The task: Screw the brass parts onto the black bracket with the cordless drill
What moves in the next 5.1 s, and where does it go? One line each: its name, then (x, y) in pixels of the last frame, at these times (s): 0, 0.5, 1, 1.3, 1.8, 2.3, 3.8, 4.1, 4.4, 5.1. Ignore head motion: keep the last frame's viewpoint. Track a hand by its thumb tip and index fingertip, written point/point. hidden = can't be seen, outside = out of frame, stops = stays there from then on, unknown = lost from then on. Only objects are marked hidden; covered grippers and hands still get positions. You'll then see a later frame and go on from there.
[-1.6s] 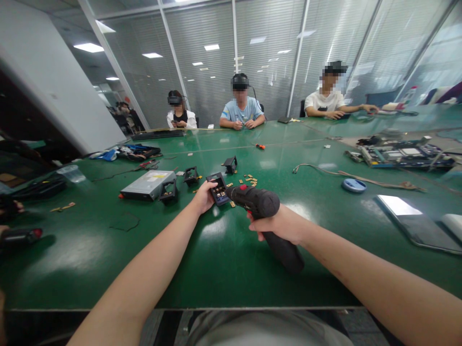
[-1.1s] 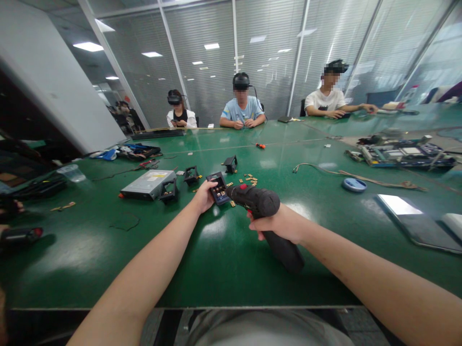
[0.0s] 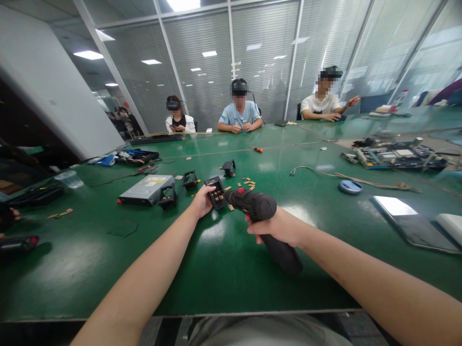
right hand: (249, 233)/(250, 222) (249, 233)/(250, 222) (248, 234)/(249, 222) (252, 242)/(242, 223) (254, 239)/(251, 230) (263, 230)/(254, 226) (257, 234)/(253, 226) stops

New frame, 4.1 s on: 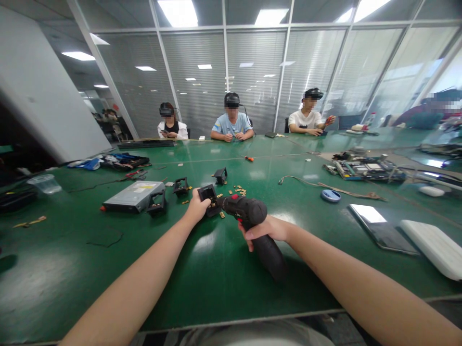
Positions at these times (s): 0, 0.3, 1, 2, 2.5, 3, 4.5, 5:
left hand: (209, 201)/(203, 192) (208, 200)/(205, 194) (208, 200)/(206, 195) (209, 200)/(206, 194) (211, 196)/(207, 191) (207, 191)/(207, 192) (207, 195)/(206, 193) (208, 194)/(206, 193)

